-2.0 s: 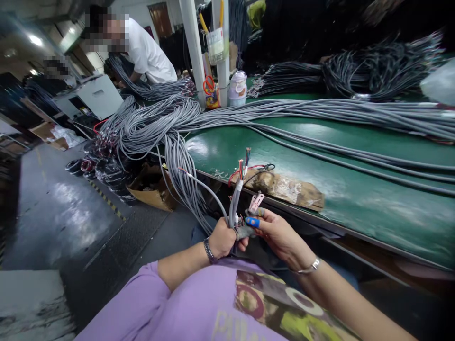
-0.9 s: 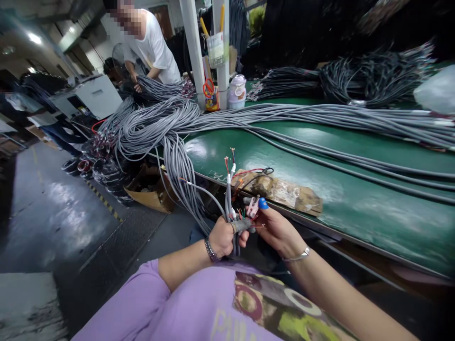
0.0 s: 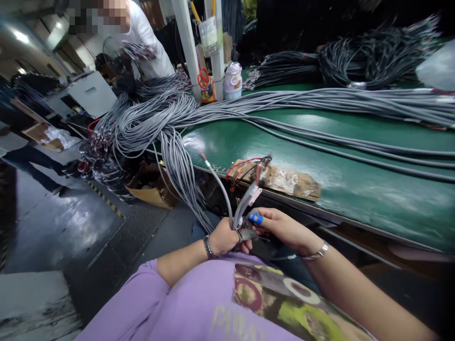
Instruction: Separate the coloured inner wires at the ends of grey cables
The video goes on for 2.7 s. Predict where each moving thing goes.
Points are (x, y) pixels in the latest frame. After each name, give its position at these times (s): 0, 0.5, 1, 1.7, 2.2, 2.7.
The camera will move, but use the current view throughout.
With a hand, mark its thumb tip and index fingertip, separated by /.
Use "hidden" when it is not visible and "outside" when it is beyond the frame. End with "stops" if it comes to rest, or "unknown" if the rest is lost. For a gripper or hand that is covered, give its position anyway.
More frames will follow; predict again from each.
bunch of grey cables with coloured wire ends: (236, 219) (230, 214) (224, 212) (220, 208) (228, 206) (226, 212)
left hand: (261, 232)/(252, 241) (252, 224)/(249, 232) (247, 219)/(246, 230) (243, 211)/(244, 220) (253, 210)/(252, 219) (250, 218)/(249, 229)
right hand: (252, 218)/(253, 226) (247, 216)/(249, 223) (247, 215)/(247, 219) (259, 201)/(257, 208) unknown

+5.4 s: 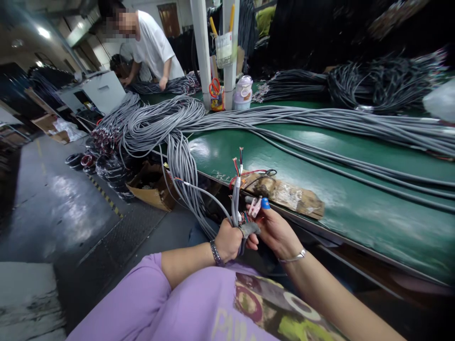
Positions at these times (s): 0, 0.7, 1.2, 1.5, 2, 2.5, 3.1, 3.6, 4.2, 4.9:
bunch of grey cables with coloured wire ends: (235, 214) (224, 217) (227, 212) (227, 212) (227, 213) (223, 217) (230, 231) (226, 231) (209, 222) (225, 221)
left hand: (260, 223)/(256, 231) (248, 223)/(247, 231) (251, 215)/(251, 224) (251, 216)/(251, 225) (251, 218)/(250, 225) (245, 224)/(249, 228) (256, 247)/(252, 251) (250, 253)/(247, 248) (228, 226)/(232, 223) (245, 230)/(241, 238)

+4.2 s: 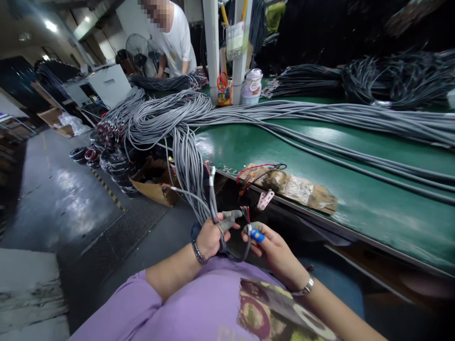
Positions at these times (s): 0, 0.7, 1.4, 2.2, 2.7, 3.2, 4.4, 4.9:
bunch of grey cables with coloured wire ends: (215, 214) (232, 214) (231, 215) (231, 214) (235, 219) (239, 228) (235, 220) (230, 217)
left hand: (235, 219)/(239, 216) (253, 223)/(248, 231) (252, 224)/(247, 233) (251, 223)/(244, 233) (255, 232)/(248, 241) (261, 243)/(250, 247) (257, 231)/(247, 242) (252, 226)/(244, 236)
right hand: (251, 230)/(248, 235) (253, 219)/(253, 219) (252, 220)/(255, 226) (252, 221)/(250, 222) (251, 224)/(255, 230) (249, 226)/(253, 233) (248, 224)/(251, 229) (266, 214)/(267, 220)

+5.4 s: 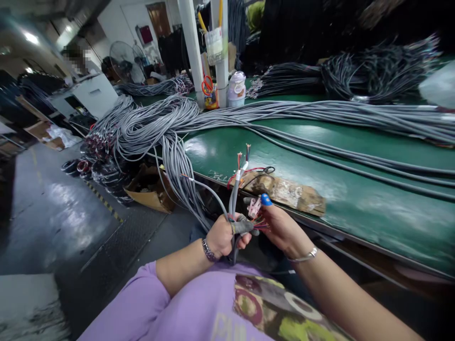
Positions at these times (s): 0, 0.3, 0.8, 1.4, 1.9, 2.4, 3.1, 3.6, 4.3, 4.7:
bunch of grey cables with coloured wire ends: (232, 212) (235, 213) (236, 212) (232, 215) (227, 218) (228, 217) (229, 217) (228, 221) (229, 220) (226, 221)
right hand: (262, 195)/(252, 208) (262, 196)/(254, 210) (262, 196)/(254, 207) (267, 195)/(254, 205) (259, 199)/(252, 207) (265, 197)/(251, 207) (263, 195)/(251, 204) (262, 197)/(252, 205) (262, 197)/(251, 203) (272, 206)/(249, 215)

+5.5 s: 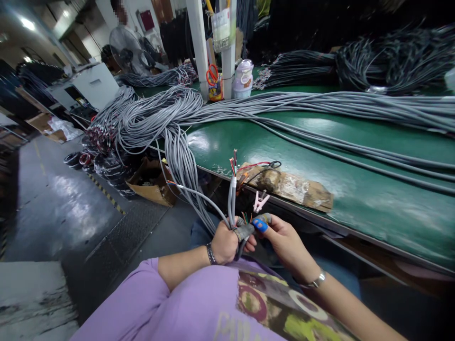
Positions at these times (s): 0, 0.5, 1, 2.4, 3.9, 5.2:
right hand: (254, 223)/(258, 229) (250, 220)/(246, 222) (254, 219)/(256, 224) (251, 220)/(255, 226) (269, 204)/(257, 214) (266, 207)/(258, 218)

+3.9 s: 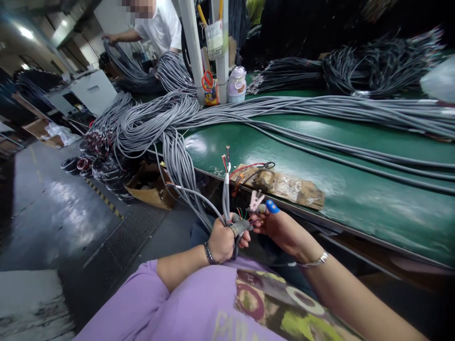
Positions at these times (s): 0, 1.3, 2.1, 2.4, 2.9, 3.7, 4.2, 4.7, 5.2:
right hand: (264, 203)/(253, 214) (262, 207)/(254, 218) (264, 194)/(252, 201) (261, 193)/(254, 201) (269, 197)/(254, 208) (259, 215)/(255, 220) unknown

